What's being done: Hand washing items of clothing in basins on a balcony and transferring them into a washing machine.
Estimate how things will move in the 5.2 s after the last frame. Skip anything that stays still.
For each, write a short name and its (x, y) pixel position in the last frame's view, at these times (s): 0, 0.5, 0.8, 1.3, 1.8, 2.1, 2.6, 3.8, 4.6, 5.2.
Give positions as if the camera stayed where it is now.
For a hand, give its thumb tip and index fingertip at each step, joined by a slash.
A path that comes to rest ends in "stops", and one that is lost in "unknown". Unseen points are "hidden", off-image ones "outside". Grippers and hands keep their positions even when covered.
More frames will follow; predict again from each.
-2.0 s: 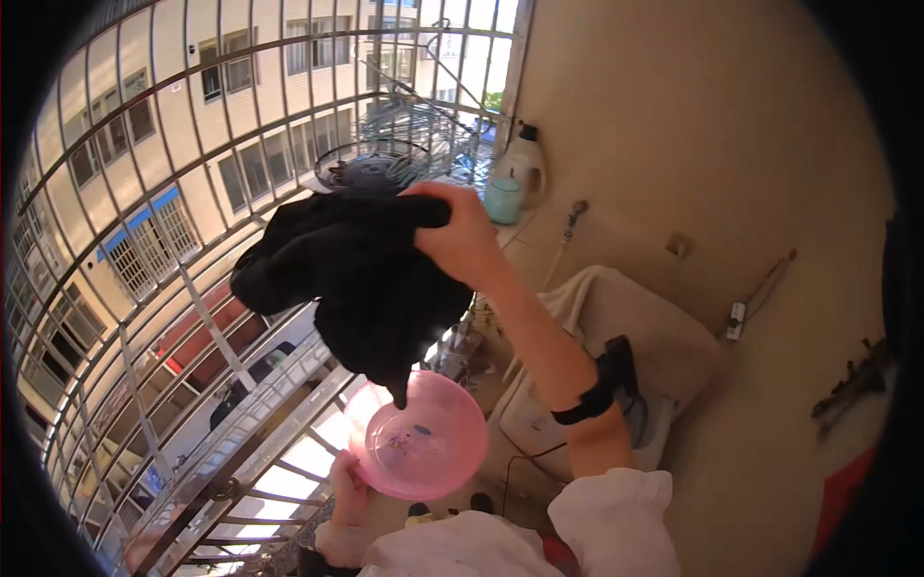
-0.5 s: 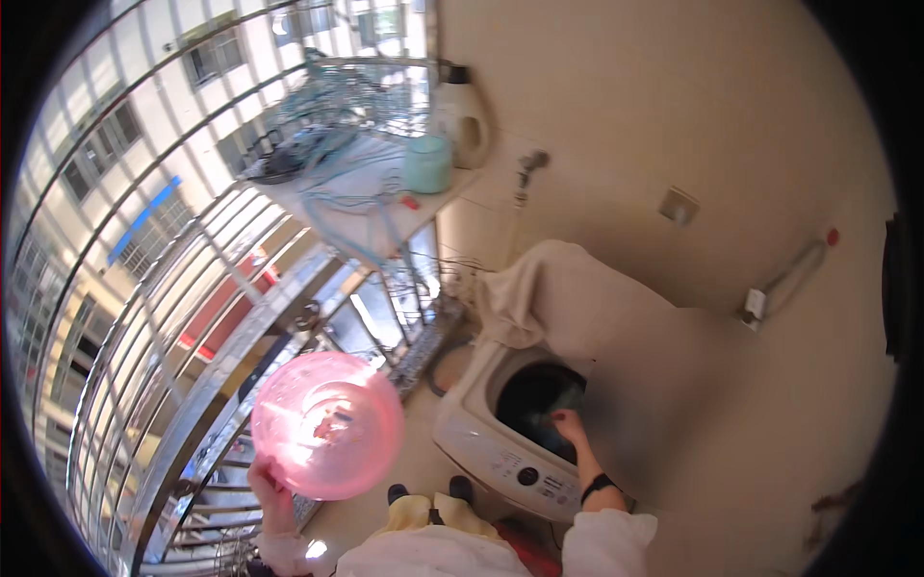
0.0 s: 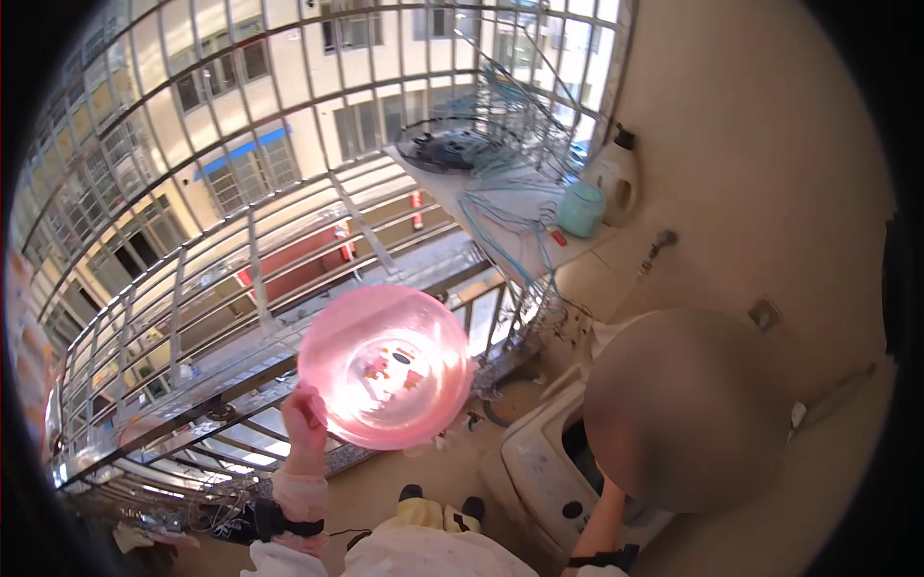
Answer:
pink plastic basin: (385, 366) (416, 361) (463, 435) outside hidden hidden hidden hidden hidden hidden
left hand: (310, 390)/(309, 393) (333, 348)/(343, 340) (386, 381)/(401, 374) (446, 561)/(459, 564) outside unknown
right hand: (603, 426)/(604, 416) outside unknown

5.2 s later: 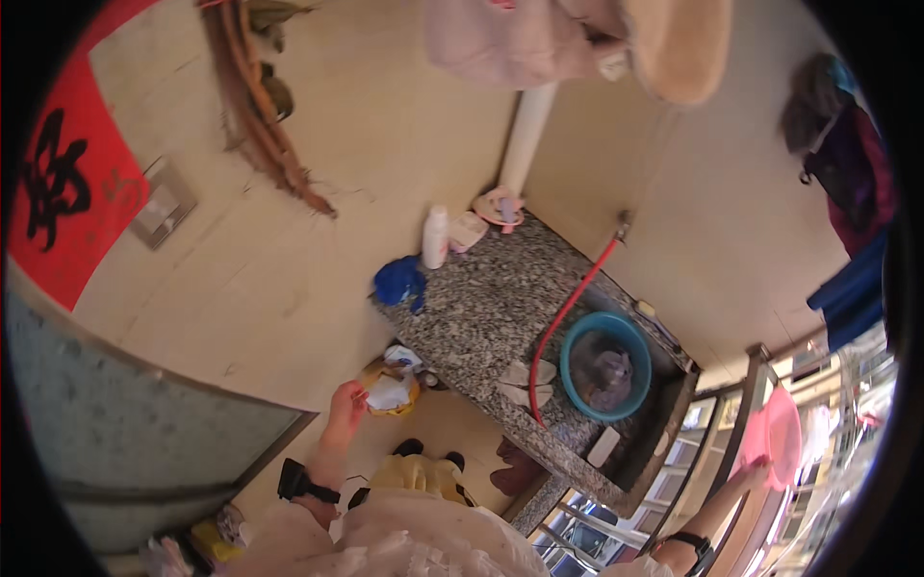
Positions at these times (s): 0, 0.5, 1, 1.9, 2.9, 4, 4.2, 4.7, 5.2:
pink plastic basin: (772, 437) (774, 440) (744, 428) hidden hidden hidden hidden hidden hidden
white plastic bag: (387, 392) (387, 392) (387, 392) (387, 392) (388, 380) (388, 362) (393, 369) (398, 367) (398, 363)
left hand: (349, 384)/(350, 384) (351, 411)/(351, 411) (351, 405)/(353, 404) (368, 407)/(368, 406) (372, 383)/(370, 369) (370, 397)/(358, 384) (370, 394)/(357, 383) (374, 390)/(370, 385) (378, 412)/(377, 404)
right hand: (763, 456)/(758, 455) (738, 427)/(737, 422) (463, 398)/(462, 395) (416, 417)/(413, 416) (399, 407)/(399, 400) (394, 361)/(408, 349) (398, 380)/(404, 372) (390, 392)/(387, 379) (396, 386)/(396, 374)

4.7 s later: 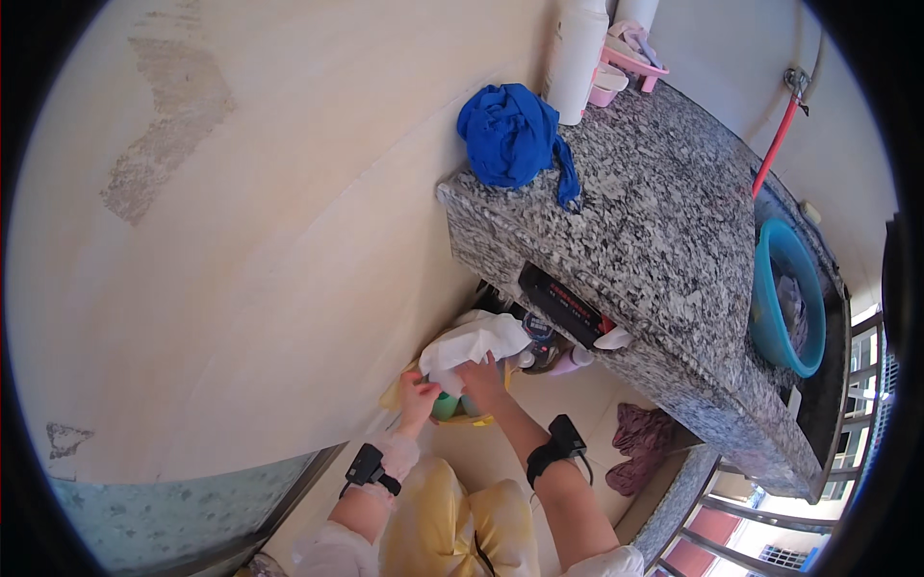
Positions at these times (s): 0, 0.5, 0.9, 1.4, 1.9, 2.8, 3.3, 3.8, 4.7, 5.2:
white plastic bag: (474, 346) (475, 334) (470, 351) (476, 362) (457, 328) (462, 340) stops
left hand: (438, 390)/(429, 383) (446, 421)/(440, 407) (446, 410)/(445, 398) (434, 416)/(427, 408) (433, 380)/(433, 357) (443, 409)/(425, 388) (450, 415)/(436, 410) (442, 421)/(434, 420) (447, 398)/(437, 381) (450, 406)/(444, 409)
right hand: (465, 390)/(457, 369) (479, 380)/(477, 360) (471, 407)/(467, 391) (497, 416)/(494, 398) (466, 363)/(464, 357) (477, 404)/(477, 392) (470, 406)/(482, 382) (471, 408)/(480, 391) (463, 410)/(470, 387) (466, 416)/(474, 388)

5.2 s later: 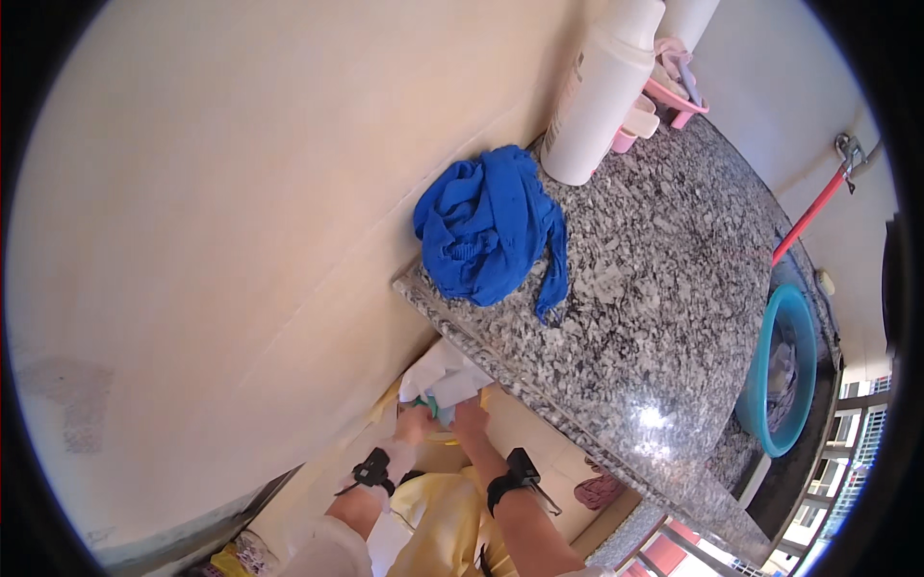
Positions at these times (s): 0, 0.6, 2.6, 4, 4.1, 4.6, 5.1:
white plastic bag: (442, 376) (458, 373) (443, 412) (527, 368) (532, 369) (529, 377) (541, 370)
left hand: (432, 419)/(427, 420) (439, 405)/(422, 374) (421, 393)/(416, 387) (408, 401)/(410, 394) (412, 401)/(410, 390) (424, 404)/(422, 392) (424, 407)/(426, 398)
right hand: (447, 428)/(459, 400) (469, 385)/(487, 357) (438, 411)/(471, 378) (514, 347)/(513, 324) (517, 344)/(513, 323) (507, 344)/(516, 328) (465, 349)/(469, 341)

